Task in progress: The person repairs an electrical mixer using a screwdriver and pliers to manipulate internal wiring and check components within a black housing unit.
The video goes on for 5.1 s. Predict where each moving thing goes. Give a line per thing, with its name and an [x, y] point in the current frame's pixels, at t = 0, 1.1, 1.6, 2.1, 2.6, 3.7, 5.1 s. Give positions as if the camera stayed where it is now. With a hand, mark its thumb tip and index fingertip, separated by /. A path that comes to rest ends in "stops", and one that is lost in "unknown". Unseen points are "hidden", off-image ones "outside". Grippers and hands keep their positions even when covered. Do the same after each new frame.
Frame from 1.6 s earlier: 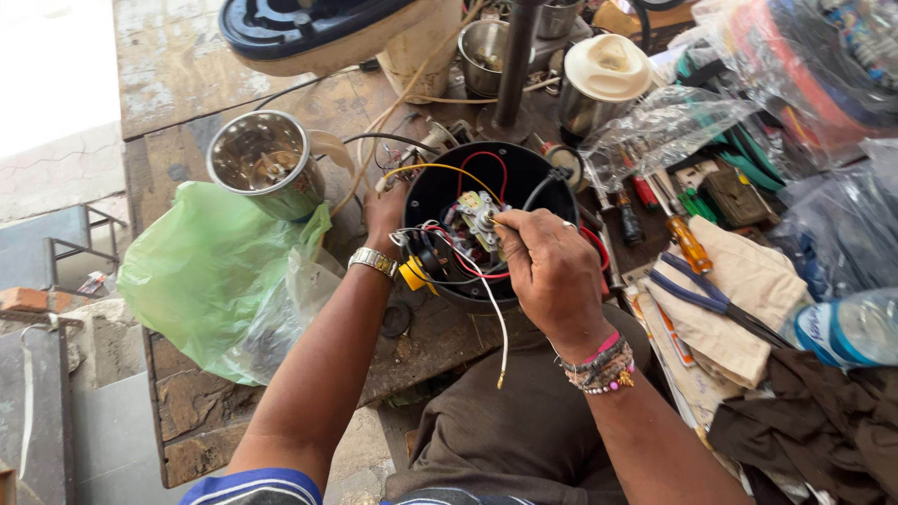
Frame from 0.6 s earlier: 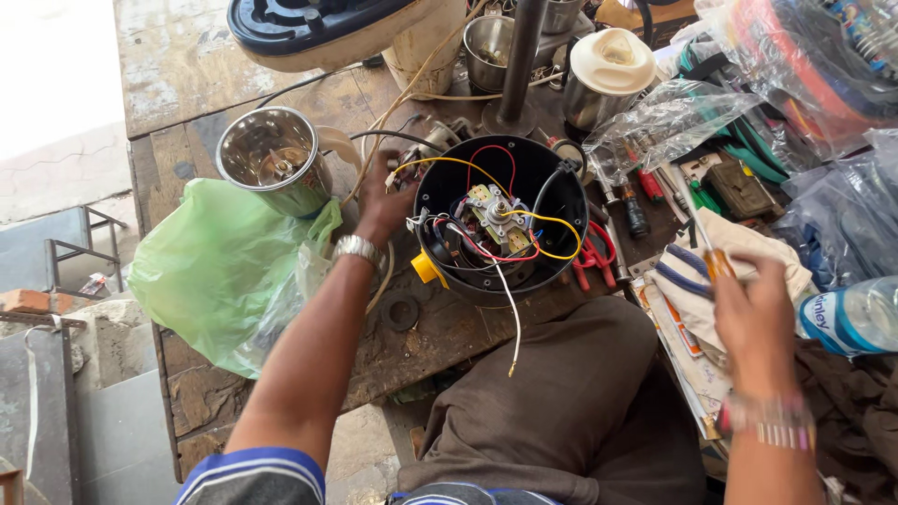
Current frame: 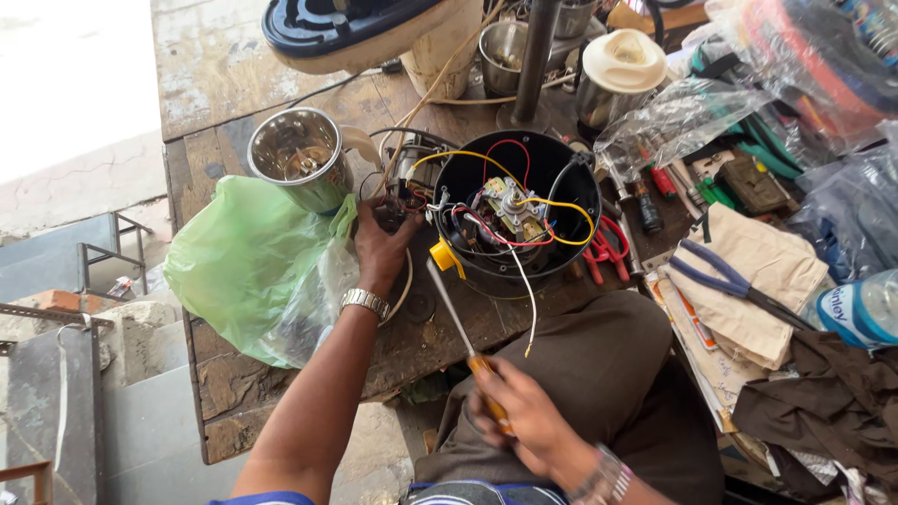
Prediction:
orange-handled screwdriver: [474, 359] [428, 317] [417, 314] [438, 306] [447, 302] [441, 297] [436, 304]
left hand: [418, 217]/[382, 198] [417, 224]/[387, 199] [415, 220]/[388, 198] [428, 232]/[415, 234] [441, 229]/[444, 239] [430, 160]/[426, 122] [433, 231]/[427, 235]
right hand: [481, 375]/[469, 367] [431, 332]/[423, 323] [419, 328]/[408, 328] [430, 320]/[427, 316] [451, 324]/[449, 329] [445, 296]/[435, 308] [435, 346]/[438, 330]

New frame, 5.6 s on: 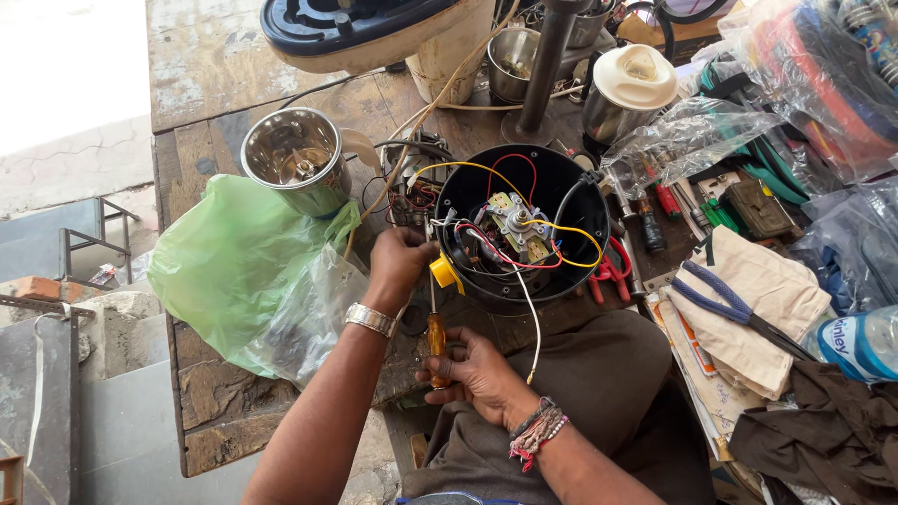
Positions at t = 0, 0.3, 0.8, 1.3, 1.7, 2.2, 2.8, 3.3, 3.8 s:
orange-handled screwdriver: [434, 317] [436, 317] [437, 320] [458, 347] [645, 445] [750, 299] [733, 331] [764, 308] [754, 307]
left hand: [435, 244]/[428, 248] [434, 244]/[430, 247] [435, 244]/[431, 243] [427, 218]/[411, 222] [403, 213]/[394, 212] [412, 214]/[401, 214] [406, 268]/[399, 262] [381, 272]/[378, 266] [421, 316]/[418, 310]
right hand: [435, 357]/[433, 337] [437, 363]/[426, 341] [440, 367]/[432, 328] [471, 386]/[458, 364] outside/[655, 451] [755, 343]/[774, 307] [747, 372]/[751, 334] [789, 343]/[796, 317] [755, 324]/[764, 308]

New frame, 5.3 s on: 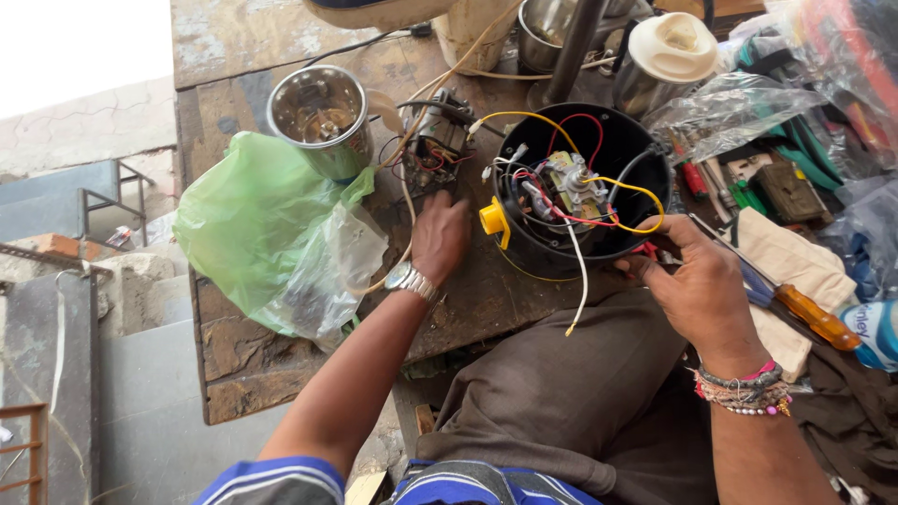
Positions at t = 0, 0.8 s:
left hand: [457, 216]/[458, 216] [552, 169]/[550, 154]
right hand: [628, 260]/[640, 227] [593, 188]/[599, 164]

